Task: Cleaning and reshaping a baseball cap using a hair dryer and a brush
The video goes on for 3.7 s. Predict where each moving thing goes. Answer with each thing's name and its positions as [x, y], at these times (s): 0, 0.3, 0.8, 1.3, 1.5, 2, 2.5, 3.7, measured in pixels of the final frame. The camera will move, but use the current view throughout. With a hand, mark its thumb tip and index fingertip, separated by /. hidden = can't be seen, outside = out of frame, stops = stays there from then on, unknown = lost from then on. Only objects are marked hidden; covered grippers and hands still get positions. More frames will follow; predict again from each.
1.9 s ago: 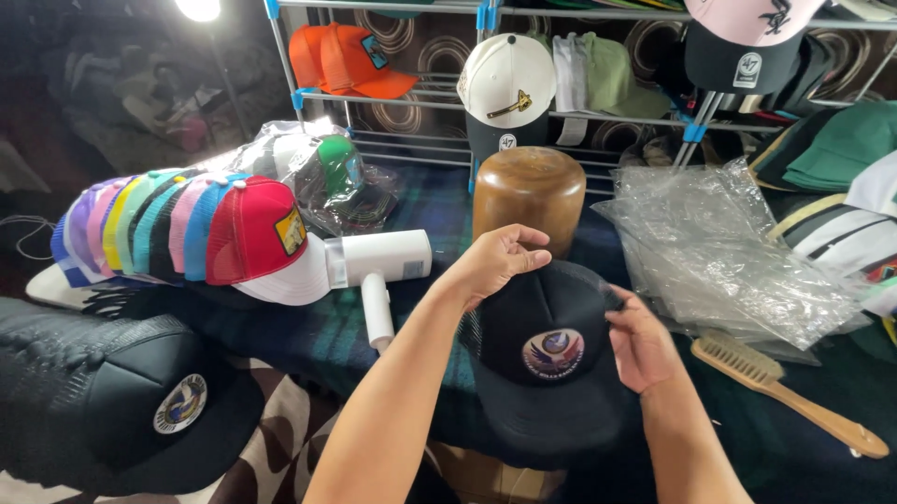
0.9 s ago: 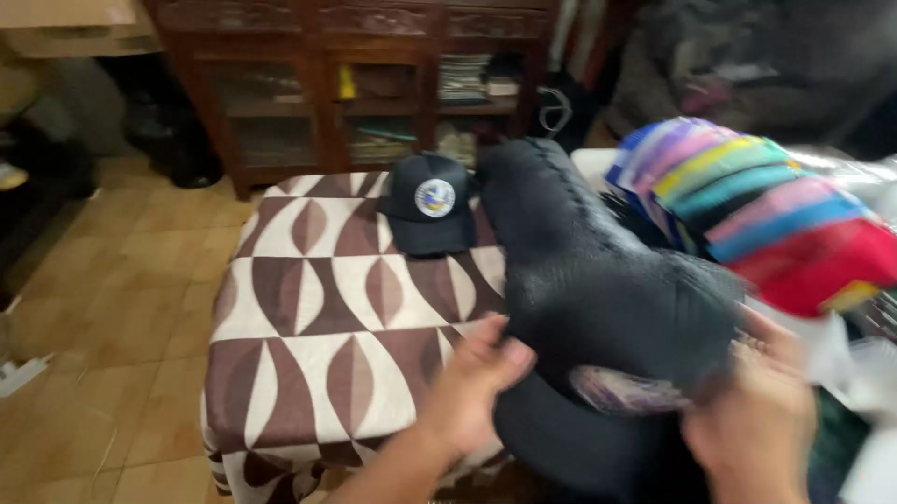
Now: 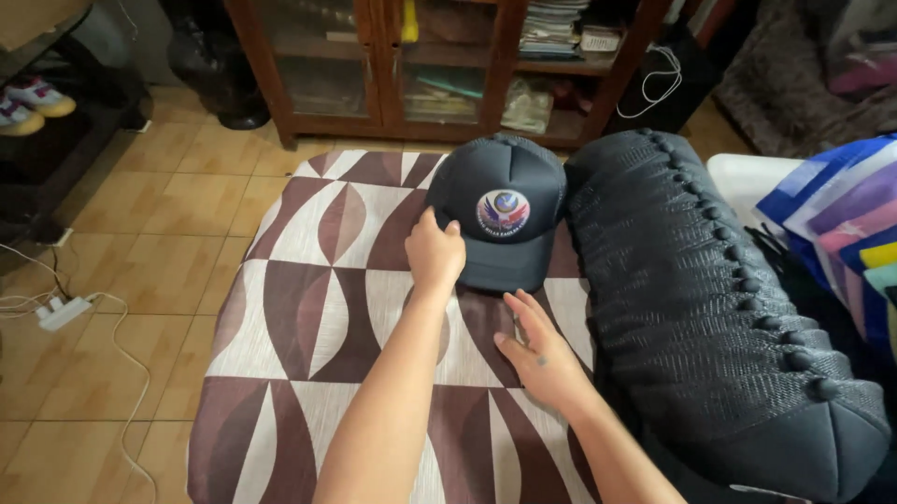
left hand: [451, 222]/[430, 208] [432, 198]/[428, 185] [437, 176]/[435, 178] [429, 177]/[412, 173] [419, 190]/[404, 187] [550, 196]/[551, 175] outside unknown
right hand: [502, 334]/[508, 295] [509, 330]/[521, 294] [517, 328]/[537, 290] [500, 389]/[512, 338] [523, 466]/[525, 410] unknown

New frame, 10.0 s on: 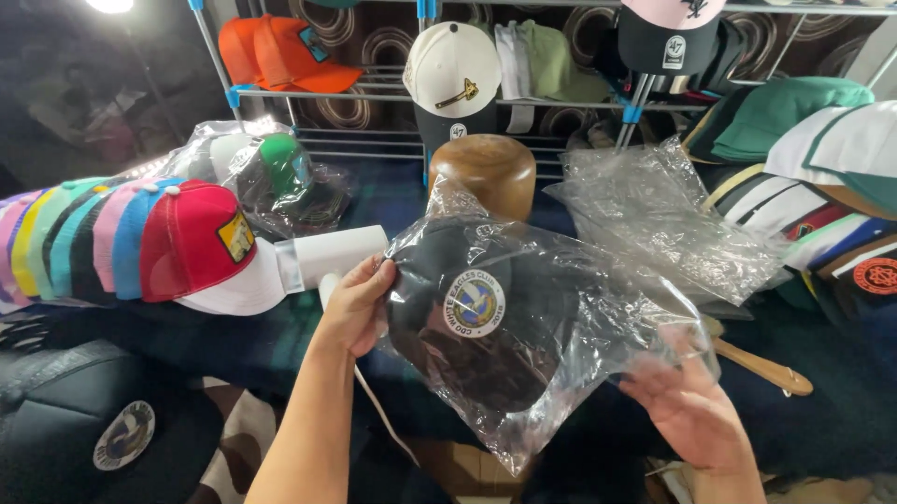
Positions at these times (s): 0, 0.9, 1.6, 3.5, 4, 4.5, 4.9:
black trucker cap with White Eagles Club patch: [484, 308] [472, 308] [472, 326] [811, 181] [575, 335] [565, 332] [565, 319]
clear plastic bag: [540, 322] [573, 329] [560, 364] [583, 306] [463, 313] stops
left hand: [392, 264]/[399, 267] [386, 273]/[388, 280] [403, 279]/[413, 286] [388, 290]/[372, 255] [500, 326]/[472, 296] [522, 383]/[489, 325] [515, 377]/[486, 317]
right hand: [698, 392]/[671, 333] [782, 353]/[773, 340] [662, 393]/[662, 367] [808, 388]/[803, 369] [580, 414]/[575, 403] [571, 381]/[539, 347] [620, 219]/[607, 204]

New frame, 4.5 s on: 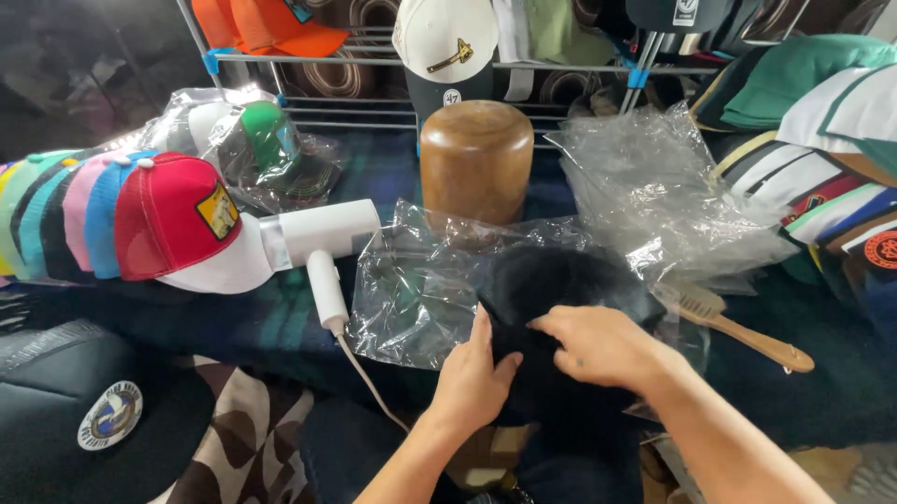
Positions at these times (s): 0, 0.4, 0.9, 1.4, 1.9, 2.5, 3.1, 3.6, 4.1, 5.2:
black trucker cap with White Eagles Club patch: [561, 308] [561, 295] [600, 246] [500, 166] [476, 177] [480, 165] [474, 170] stops
clear plastic bag: [442, 287] [442, 287] [442, 287] [442, 287] [442, 287] [442, 287] [442, 287] [478, 289] [374, 360] [503, 337]
left hand: [515, 359]/[483, 301] [509, 354]/[479, 292] [489, 235]/[466, 168] [432, 81]/[441, 57] [442, 93]/[447, 80] [466, 168]/[442, 151] [470, 243]/[476, 206] [429, 405]/[430, 405] [387, 408]/[410, 413] [408, 315]/[406, 318]
right hand: [566, 357]/[534, 323] [621, 188]/[608, 172] [630, 152]/[567, 123] [561, 94]/[550, 85] [500, 114]/[490, 101] [527, 86]/[509, 99] [530, 125]/[517, 124] [518, 258]/[520, 270] [578, 224]/[544, 202] [626, 310]/[618, 303]

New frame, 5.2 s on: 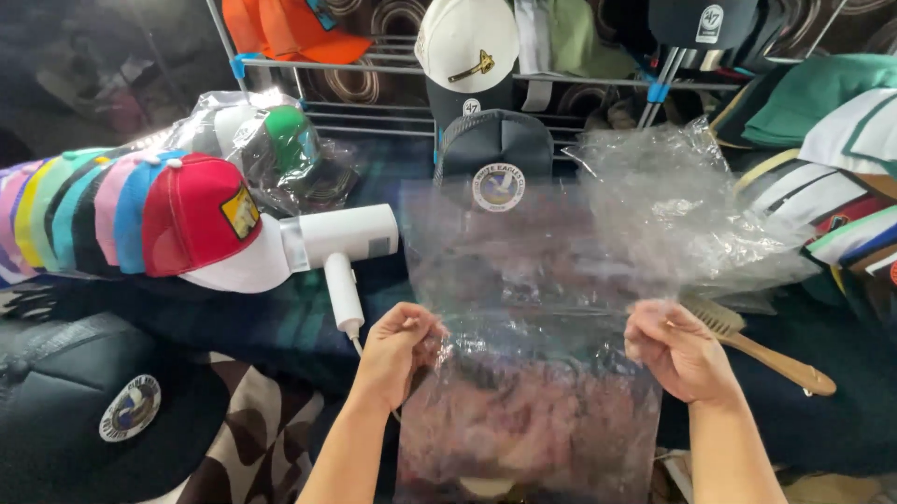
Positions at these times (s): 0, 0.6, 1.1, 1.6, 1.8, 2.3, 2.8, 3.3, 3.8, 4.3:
black trucker cap with White Eagles Club patch: [495, 175] [495, 175] [495, 175] [495, 175] [495, 175] [495, 175] [495, 175] [495, 175] [495, 175] [514, 197]
clear plastic bag: [533, 343] [576, 395] [808, 92] [712, 195] [703, 200] [689, 218] stops
left hand: [430, 318]/[428, 320] [461, 331]/[444, 265] [776, 23]/outside [659, 212]/[648, 177] [662, 199]/[652, 170] [660, 203]/[642, 189] [713, 222]/[694, 205] [702, 228]/[685, 214] [512, 119]/[486, 97] [462, 148]/[445, 169]
right hand: [649, 322]/[642, 315] [704, 369]/[675, 316] [860, 176]/[882, 142] [792, 220]/[796, 185] [746, 177]/[760, 147] [668, 204]/[681, 186] [641, 167]/[654, 146] [633, 177]/[649, 157] [618, 117]/[614, 106] [572, 153]/[557, 158]

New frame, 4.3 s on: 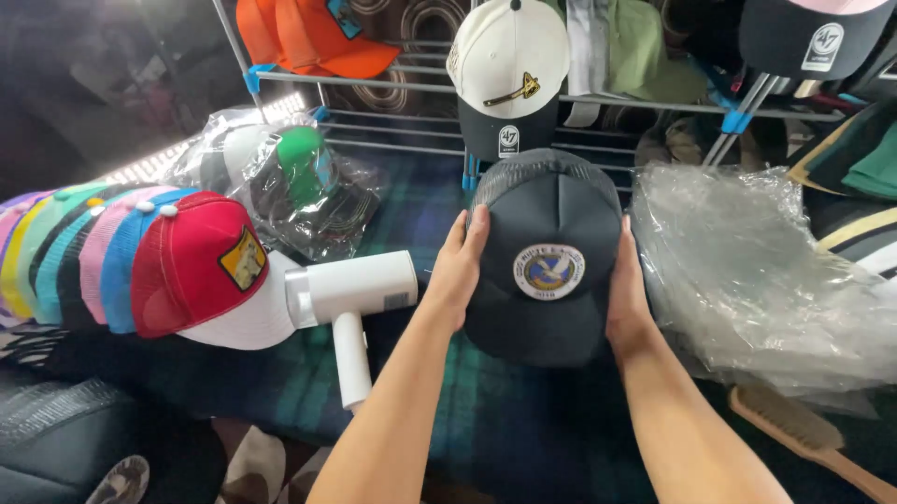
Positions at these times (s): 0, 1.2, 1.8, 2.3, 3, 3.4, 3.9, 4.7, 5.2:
black trucker cap with White Eagles Club patch: [544, 258] [542, 327] [541, 320] [546, 349] [554, 355] [542, 361] [546, 357] [550, 366] [563, 365]
wooden-handled brush: [813, 445] [813, 445] [813, 445] outside [816, 459] [665, 390] [644, 241] [669, 231] [644, 288]
left hand: [483, 206]/[463, 215] [475, 408]/[441, 355] [474, 404]/[438, 352] [473, 424]/[428, 370] [531, 476]/[558, 459] [526, 479]/[556, 461] [513, 474]/[551, 458] [541, 477]/[557, 439] [554, 323]/[546, 294]
right hand: [620, 215]/[599, 208] [623, 266]/[600, 265] [602, 259]/[592, 252] [739, 359]/[724, 359] [857, 496]/[848, 465] [714, 491]/[702, 427] [666, 267]/[647, 236] [700, 273]/[681, 246] [658, 302]/[641, 286]

